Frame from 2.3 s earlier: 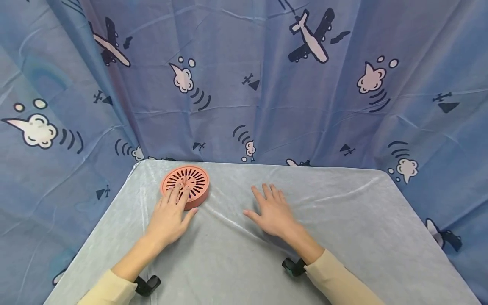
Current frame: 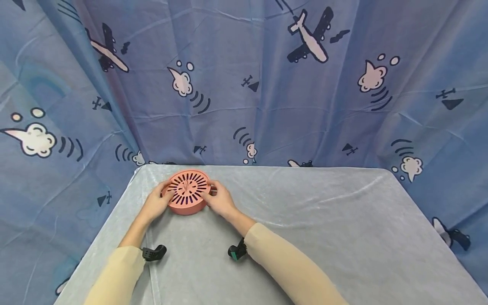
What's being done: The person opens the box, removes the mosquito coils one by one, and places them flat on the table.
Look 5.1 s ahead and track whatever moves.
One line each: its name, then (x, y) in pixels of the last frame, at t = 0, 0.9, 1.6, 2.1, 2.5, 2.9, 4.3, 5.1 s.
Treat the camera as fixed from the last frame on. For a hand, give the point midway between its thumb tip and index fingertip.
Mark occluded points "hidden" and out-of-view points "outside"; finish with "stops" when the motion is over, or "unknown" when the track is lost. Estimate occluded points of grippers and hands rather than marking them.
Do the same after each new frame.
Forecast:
round pink box base: (188, 199) (196, 200) (213, 202) (230, 200) (245, 199) (262, 202) (267, 210) (266, 210)
pink slotted lid: (188, 188) (195, 188) (213, 190) (230, 188) (245, 188) (262, 192) (267, 200) (266, 200)
left hand: (181, 184) (188, 185) (205, 186) (221, 186) (235, 186) (252, 190) (258, 199) (258, 199)
right hand: (212, 186) (220, 188) (241, 190) (259, 187) (273, 187) (290, 191) (292, 189) (270, 192)

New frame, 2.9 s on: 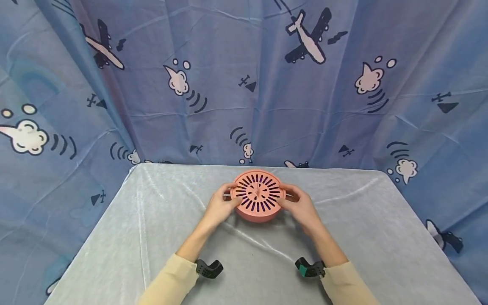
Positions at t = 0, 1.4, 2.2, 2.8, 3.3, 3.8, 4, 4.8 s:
round pink box base: (258, 202) (263, 211) (262, 211) (262, 210) stops
pink slotted lid: (258, 192) (263, 201) (262, 201) (264, 199) (280, 190) (295, 178) (297, 177) (291, 186)
left hand: (248, 191) (254, 199) stops
right hand: (286, 192) (288, 189) (267, 192) (270, 191) (288, 181) (303, 168) (304, 168) (299, 178)

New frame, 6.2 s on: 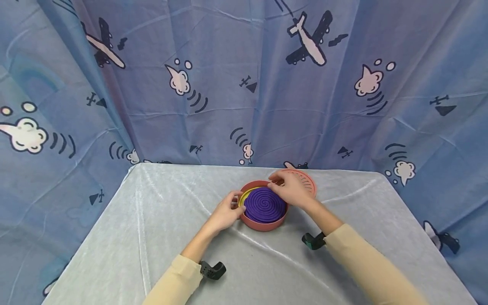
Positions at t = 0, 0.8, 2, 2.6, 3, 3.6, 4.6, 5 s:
purple mosquito coil: (265, 204) (264, 205) (264, 205) (276, 195) (296, 187) (329, 194) (339, 210) (339, 210)
right hand: (277, 182) (266, 191) (272, 190) (285, 178) (307, 170) (341, 178) (357, 197) (353, 190)

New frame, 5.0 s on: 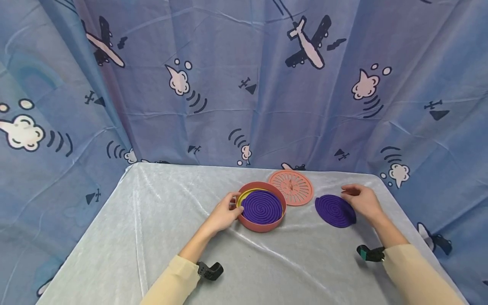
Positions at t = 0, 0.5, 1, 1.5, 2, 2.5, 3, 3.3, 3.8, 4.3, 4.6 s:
purple mosquito coil: (262, 207) (262, 207) (262, 207) (262, 207) (261, 207) (261, 207) (261, 206) (262, 207) (262, 205) (276, 200) (293, 199)
right hand: (349, 191) (319, 186) (293, 185) (278, 188) (266, 192) (264, 192) (266, 190) (267, 191) (268, 190) (283, 183) (301, 181)

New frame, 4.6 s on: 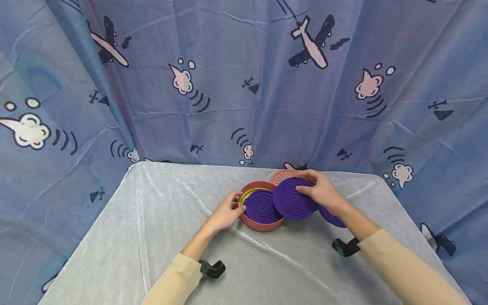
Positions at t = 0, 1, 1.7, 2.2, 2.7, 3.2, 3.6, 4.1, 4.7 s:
purple mosquito coil: (296, 198) (364, 211) (387, 229) stops
right hand: (304, 181) (374, 196) (403, 215) (405, 213) (371, 199) (326, 193) (303, 194) (283, 192) (270, 189)

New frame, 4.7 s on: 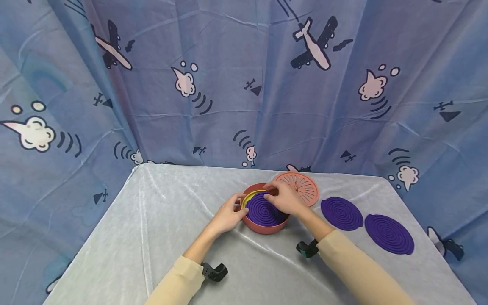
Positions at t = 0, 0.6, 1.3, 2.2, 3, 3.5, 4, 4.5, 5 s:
purple mosquito coil: (266, 209) (266, 210) (265, 209) (281, 200) (336, 215) (350, 241) (351, 251) stops
right hand: (272, 191) (269, 194) (270, 196) (290, 185) (345, 198) (358, 224) (363, 232) (360, 221) (333, 205)

